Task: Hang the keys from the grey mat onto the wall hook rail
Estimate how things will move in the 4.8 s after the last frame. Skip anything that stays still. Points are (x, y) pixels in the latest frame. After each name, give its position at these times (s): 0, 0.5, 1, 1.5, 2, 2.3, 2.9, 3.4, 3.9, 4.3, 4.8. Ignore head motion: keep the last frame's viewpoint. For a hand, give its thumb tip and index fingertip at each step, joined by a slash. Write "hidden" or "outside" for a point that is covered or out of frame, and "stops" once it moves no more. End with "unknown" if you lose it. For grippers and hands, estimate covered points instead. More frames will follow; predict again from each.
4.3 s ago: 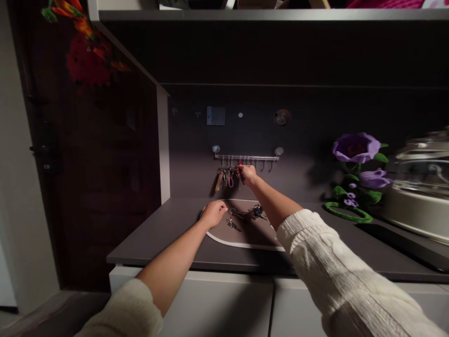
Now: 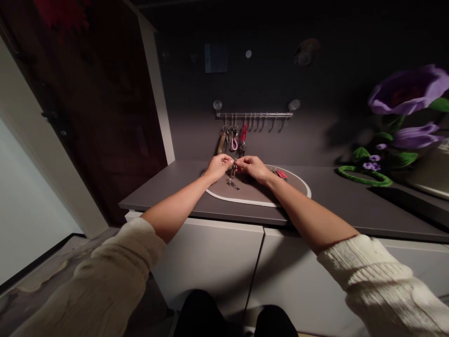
small metal key bunch: (234, 169) (236, 168) (245, 157) (253, 136) (250, 131) (249, 131) (250, 135) stops
left hand: (234, 161)/(233, 162) (232, 161)/(233, 163) (233, 165)/(235, 169) (234, 167)/(235, 172) (234, 167)/(235, 171) (234, 167)/(234, 171) (233, 166)/(234, 170) (229, 163)/(230, 167) (233, 170)/(232, 171) (233, 175)/(232, 176) (229, 177)/(232, 177)
right hand: (235, 163)/(236, 164) (237, 160)/(239, 163) (246, 151)/(248, 154) (257, 131)/(256, 130) (254, 124)/(254, 124) (253, 125)/(254, 125) (252, 131)/(251, 131) (255, 140)/(256, 138) (247, 162)/(245, 165) (240, 174)/(237, 175) (238, 178)/(236, 178)

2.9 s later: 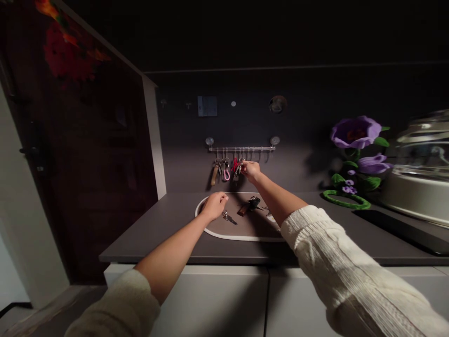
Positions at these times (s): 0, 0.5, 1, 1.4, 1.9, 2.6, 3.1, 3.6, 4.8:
small silver key bunch: (229, 217) (229, 217) (229, 217) (229, 217) (229, 217) (229, 213) (231, 212) (238, 206) (251, 169)
left hand: (226, 198)/(227, 201) (222, 195)/(224, 199) (227, 203)/(226, 204) (228, 208)/(226, 208) (224, 210)/(226, 209) (228, 205)/(227, 201) (230, 205)/(228, 201) (236, 199)/(233, 195) (239, 192)/(239, 196)
right hand: (241, 163)/(241, 163) (244, 171)/(246, 169) (240, 194)/(238, 196) (235, 206)/(232, 207) (233, 210)/(230, 210) (232, 207)/(229, 207) (232, 205)/(231, 207) (237, 198)/(237, 201) (253, 164)/(253, 165)

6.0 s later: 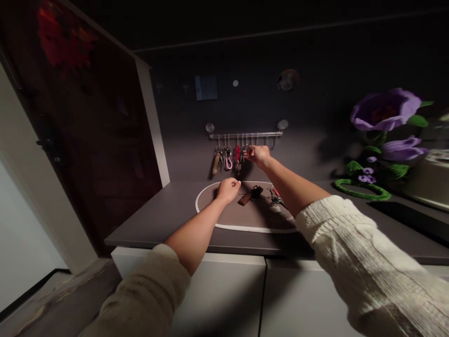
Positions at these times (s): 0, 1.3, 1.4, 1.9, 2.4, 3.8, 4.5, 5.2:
key bunch with brown leather fob: (250, 195) (250, 195) (250, 195) (250, 195) (252, 195) (250, 192) (245, 189) (241, 187)
black-headed key: hidden hidden hidden hidden (271, 203) hidden hidden (255, 195)
left hand: (240, 182)/(240, 188) (244, 187)/(245, 189) (244, 188)/(246, 189) (245, 191)/(247, 193) (246, 192)/(248, 193) (241, 191)/(243, 189) (235, 181)/(237, 176) (234, 177)/(234, 172)
right hand: (250, 147)/(249, 147) (252, 157)/(252, 156) (251, 158)/(252, 156) (255, 159)/(255, 155) (257, 165)/(258, 162) (265, 189)/(261, 187) (263, 190)/(259, 188) (259, 194)/(257, 196)

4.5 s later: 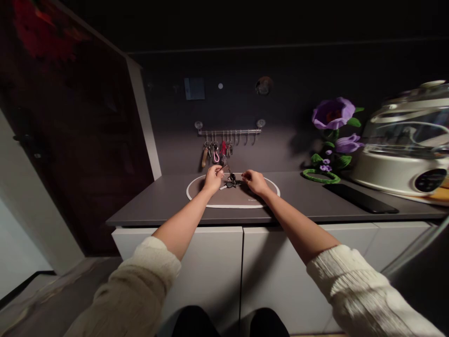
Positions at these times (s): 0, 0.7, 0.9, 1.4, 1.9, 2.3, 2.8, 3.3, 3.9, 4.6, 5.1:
key bunch with brown leather fob: (229, 178) (226, 176) (226, 177) (225, 176) (227, 174) (228, 173) (225, 171) stops
black-headed key: hidden (237, 183) (237, 182) (239, 178) (241, 162) (240, 150) (237, 145) stops
left hand: (221, 171)/(222, 167) (220, 167)/(220, 164) (220, 167)/(220, 163) (219, 168)/(219, 164) (220, 166)/(219, 163) (221, 165)/(221, 161) (216, 165)/(215, 163) (216, 165)/(214, 164) (214, 165)/(213, 162) (212, 163)/(210, 161) (214, 164)/(211, 159)
right hand: (244, 178)/(241, 177) (242, 181)/(240, 183) (241, 177)/(240, 179) (241, 172)/(241, 174) (242, 156)/(243, 158) (241, 144)/(242, 145) (239, 139)/(239, 138) (238, 141)/(240, 141) (238, 146)/(240, 145) (226, 168)/(227, 169) (228, 169)/(229, 170)

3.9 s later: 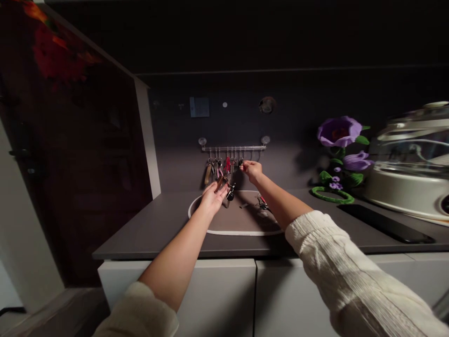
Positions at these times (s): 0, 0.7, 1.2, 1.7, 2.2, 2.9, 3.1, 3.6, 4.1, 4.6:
key bunch with brown leather fob: (229, 189) (226, 187) (229, 188) (234, 186) (234, 192) (232, 196) (231, 195) (240, 191) stops
left hand: (218, 183)/(217, 180) (216, 181)/(214, 179) (218, 182)/(215, 177) (217, 184)/(215, 179) (226, 188)/(227, 184) (233, 186)/(234, 185) (230, 183)/(230, 181) (227, 188)/(231, 184) (231, 183)/(232, 184) (230, 184)/(231, 185)
right hand: (242, 162)/(244, 162) (232, 188)/(233, 188) (234, 189)/(235, 189) (240, 180)/(240, 182) (239, 179)/(241, 182) (234, 184)/(235, 187) (235, 184)/(236, 186) (241, 177)/(241, 180) (235, 183)/(235, 184) (238, 180)/(239, 181)

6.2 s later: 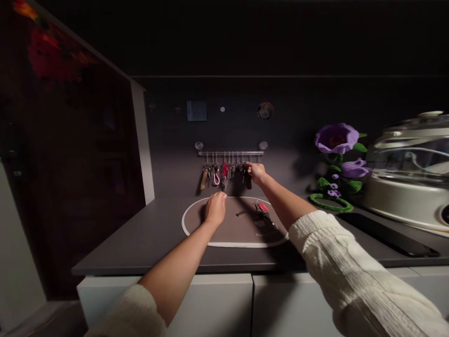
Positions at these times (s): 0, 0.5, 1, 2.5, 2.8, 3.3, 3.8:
key bunch with red tag: (262, 212) (262, 212) (262, 212) (255, 213) (250, 213) (246, 214) (245, 211)
left hand: (224, 195)/(227, 199) (227, 197)/(229, 202) (233, 201)/(234, 205) (242, 209)/(245, 209) (244, 206)/(246, 206) (242, 204)/(243, 207) (242, 201)/(242, 205)
right hand: (246, 163)/(248, 165) (246, 167)/(246, 167) (249, 178)/(249, 179) (256, 203)/(256, 205) (254, 204)/(252, 204) (249, 206)/(248, 205) (249, 206)/(249, 206)

